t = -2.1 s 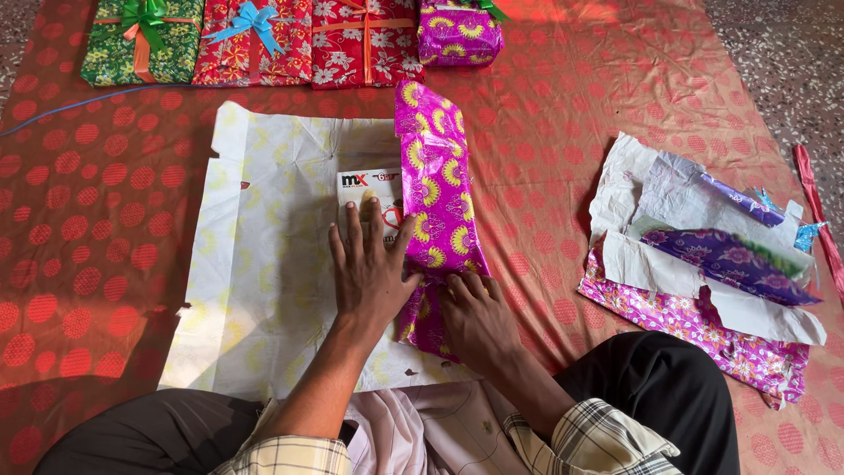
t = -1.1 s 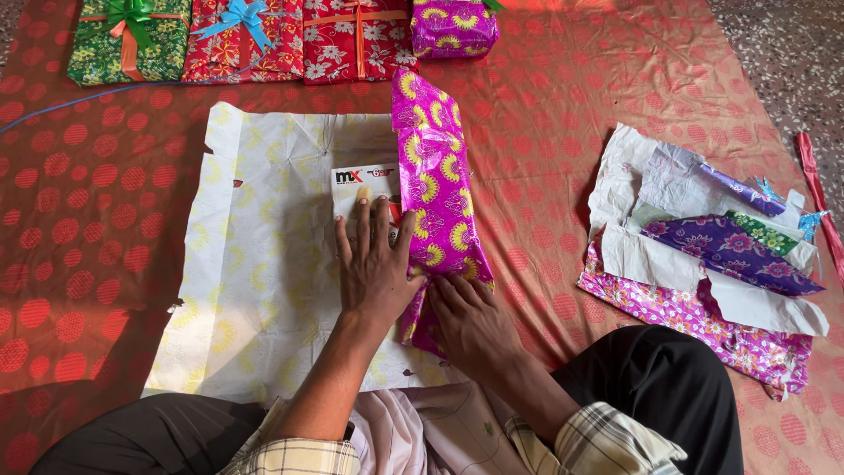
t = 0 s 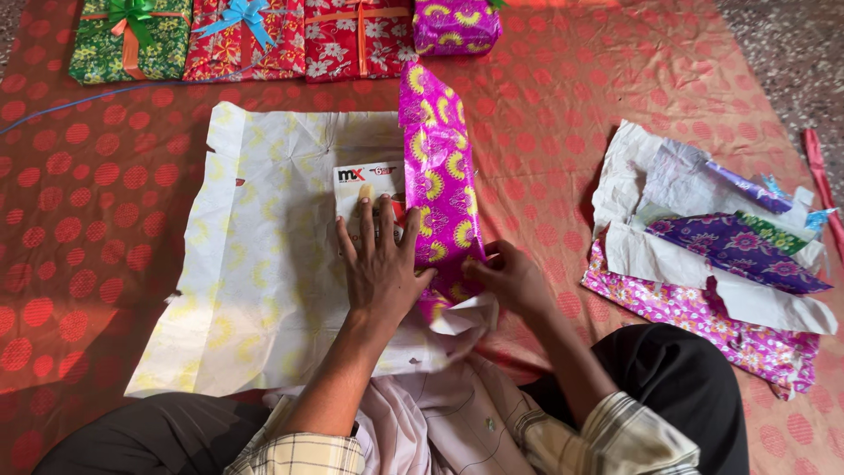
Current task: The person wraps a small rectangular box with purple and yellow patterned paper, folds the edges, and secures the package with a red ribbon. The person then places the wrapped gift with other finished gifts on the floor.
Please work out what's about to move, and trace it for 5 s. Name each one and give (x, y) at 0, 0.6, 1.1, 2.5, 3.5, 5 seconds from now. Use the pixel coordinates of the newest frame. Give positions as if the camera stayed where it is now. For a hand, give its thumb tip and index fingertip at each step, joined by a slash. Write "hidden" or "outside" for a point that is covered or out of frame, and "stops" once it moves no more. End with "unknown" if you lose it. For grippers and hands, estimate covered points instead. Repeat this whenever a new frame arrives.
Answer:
purple and yellow wrapping paper: (340, 245) (332, 247) (338, 247) (335, 243) (345, 238) (356, 256)
left hand: (431, 274)/(414, 206) (432, 268)/(410, 210) (427, 266)/(410, 211) (418, 292)/(413, 204) (423, 306)/(412, 203) (358, 225)/(334, 188)
right hand: (465, 267)/(481, 251) (465, 271)/(484, 258) (462, 295)/(451, 258) (477, 337)/(484, 344) (476, 360)/(476, 341) (411, 192)/(418, 161)

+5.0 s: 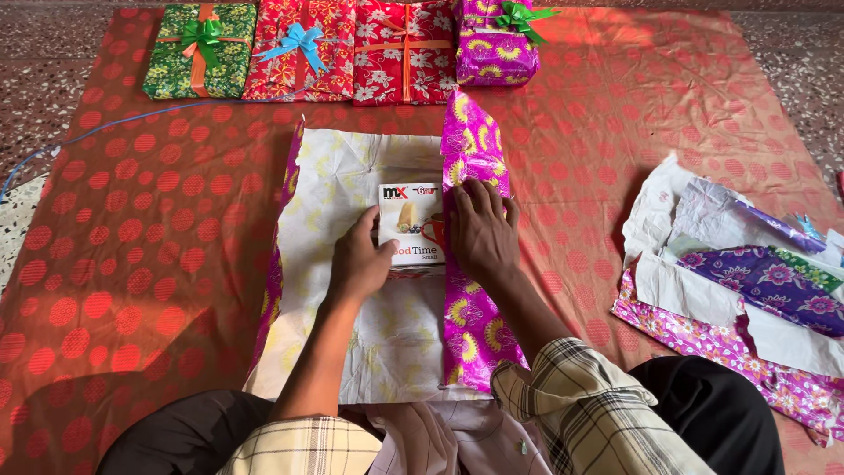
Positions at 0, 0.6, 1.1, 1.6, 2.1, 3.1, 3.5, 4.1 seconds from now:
purple and yellow wrapping paper: (393, 270) (393, 271) (386, 269) (432, 264) (441, 256) (447, 258) (447, 262) (443, 252)
left hand: (396, 241)/(376, 204) (334, 200)/(340, 190) (294, 237)/(286, 241) (387, 211)/(376, 208) (432, 233)/(424, 218) (444, 272)/(438, 223) (421, 245)/(431, 229) (432, 218)/(416, 169)
right hand: (450, 212)/(458, 184) (446, 215)/(460, 183) (447, 215)/(461, 183) (447, 216)/(461, 186) (441, 222)/(457, 186) (448, 218)/(450, 206) (442, 230)/(449, 229) (452, 208)/(449, 197)

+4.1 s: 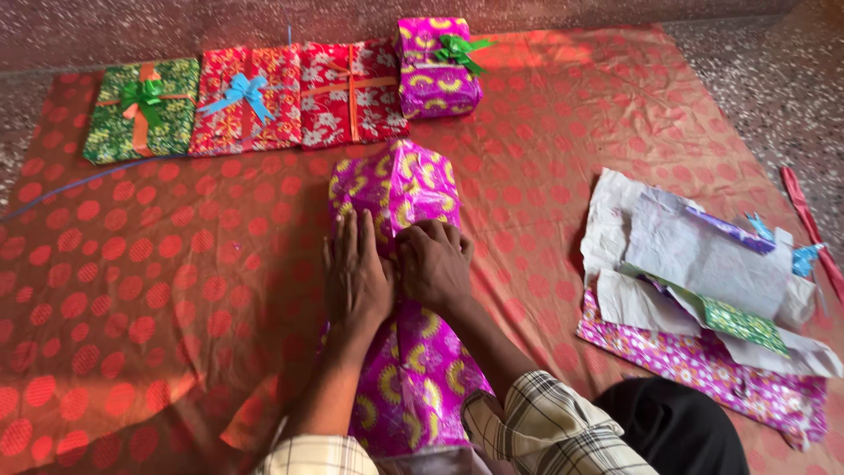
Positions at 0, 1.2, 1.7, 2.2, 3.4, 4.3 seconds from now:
left hand: (385, 256)/(361, 209) (409, 256)/(388, 218) (390, 248)/(389, 226) (396, 249)/(377, 208) (346, 187)/(350, 209) (402, 271)/(387, 237)
right hand: (403, 244)/(401, 233) (404, 179)/(403, 179) (421, 223)/(421, 202) (403, 234)/(403, 207) stops

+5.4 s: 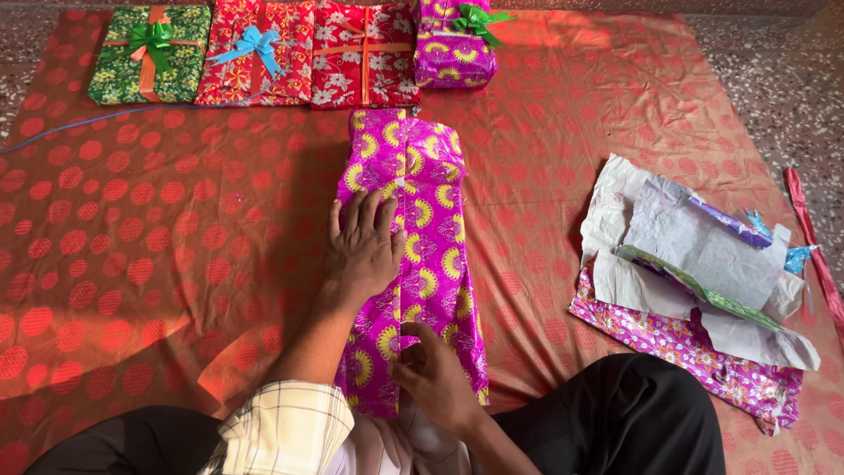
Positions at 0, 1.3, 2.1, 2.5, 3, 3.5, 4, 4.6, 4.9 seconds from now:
left hand: (400, 232)/(388, 197) (382, 255)/(375, 214) (394, 265)/(395, 240) (402, 300)/(393, 232) (404, 301)/(392, 234) (377, 333)/(381, 308) (365, 330)/(367, 317) (381, 376)/(375, 357) (369, 363)/(374, 347)
right hand: (392, 365)/(396, 334) (428, 291)/(424, 248) (430, 300)/(422, 253) (420, 301)/(419, 256) (404, 311)/(402, 267) (412, 312)/(401, 267) stops

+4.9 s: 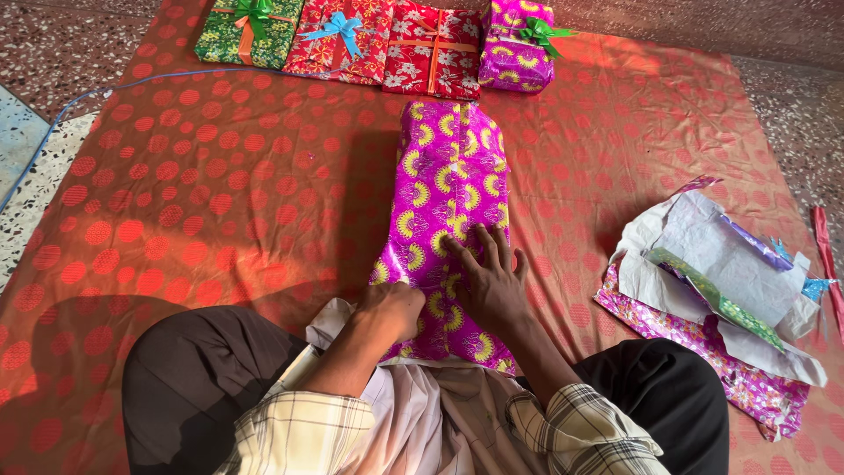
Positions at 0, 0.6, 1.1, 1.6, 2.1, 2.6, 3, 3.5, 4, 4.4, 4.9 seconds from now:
purple and yellow wrapping paper: (448, 235) (447, 234) (445, 230) (444, 231) (444, 229) (444, 227) (446, 228) (445, 227) (443, 223) (441, 224) (432, 220)
left hand: (404, 323)/(409, 312) (422, 258)/(444, 229) (431, 287)/(443, 228) (432, 296)/(444, 226) (434, 307)/(447, 226) (433, 310)/(447, 225) (434, 308)/(447, 225) (420, 285)/(447, 220) (423, 270)/(454, 207) (453, 263)/(446, 197) (517, 249)/(515, 191)
right hand: (453, 286)/(448, 241) (457, 291)/(453, 238) (450, 316)/(448, 299) (486, 281)/(481, 278) (474, 299)/(470, 309) (495, 303)/(492, 320) (494, 303)/(499, 311) (457, 265)/(456, 239) (458, 264)/(459, 234) (480, 276)/(479, 245) (528, 272)/(530, 241)

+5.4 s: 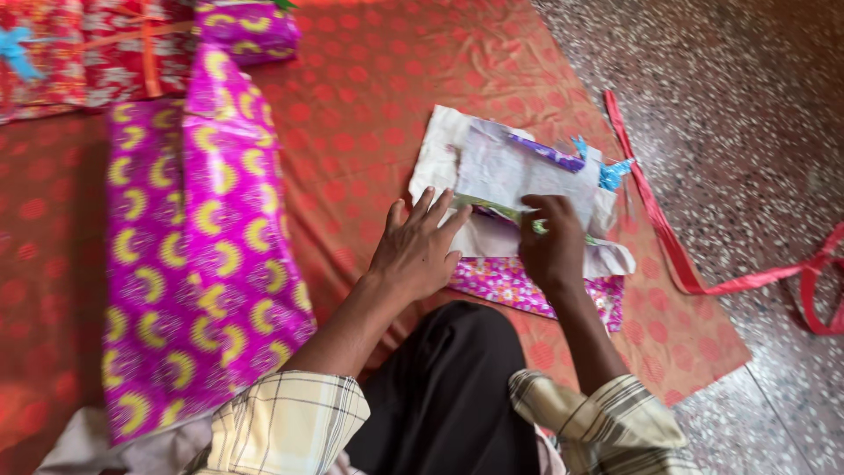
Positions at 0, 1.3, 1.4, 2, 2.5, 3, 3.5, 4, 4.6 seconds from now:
long red ribbon: (699, 288) (699, 288) (699, 288) (699, 288) (690, 238) (556, 237) (427, 288) (402, 307) (261, 243)
blue ribbon bow: (608, 172) (556, 133) (506, 141) (462, 137) stops
pile of wrapping paper scraps: (521, 218) (441, 187) (445, 186) (446, 183) (439, 166) stops
left hand: (456, 255)/(462, 204) (446, 212)/(442, 163) (466, 234)/(454, 186) (451, 243)/(449, 180) (438, 220)/(438, 163) (392, 224)/(400, 159) (198, 256)/(200, 243) (116, 281)/(134, 287) (19, 272)/(14, 275)
right hand: (524, 220)/(525, 205) (554, 156)/(564, 138) (510, 172)/(516, 150) (627, 212)/(660, 191) (621, 207)/(624, 197) (396, 204)/(386, 190) (338, 231)/(340, 226) (322, 249)/(326, 254) (374, 218)/(377, 217)

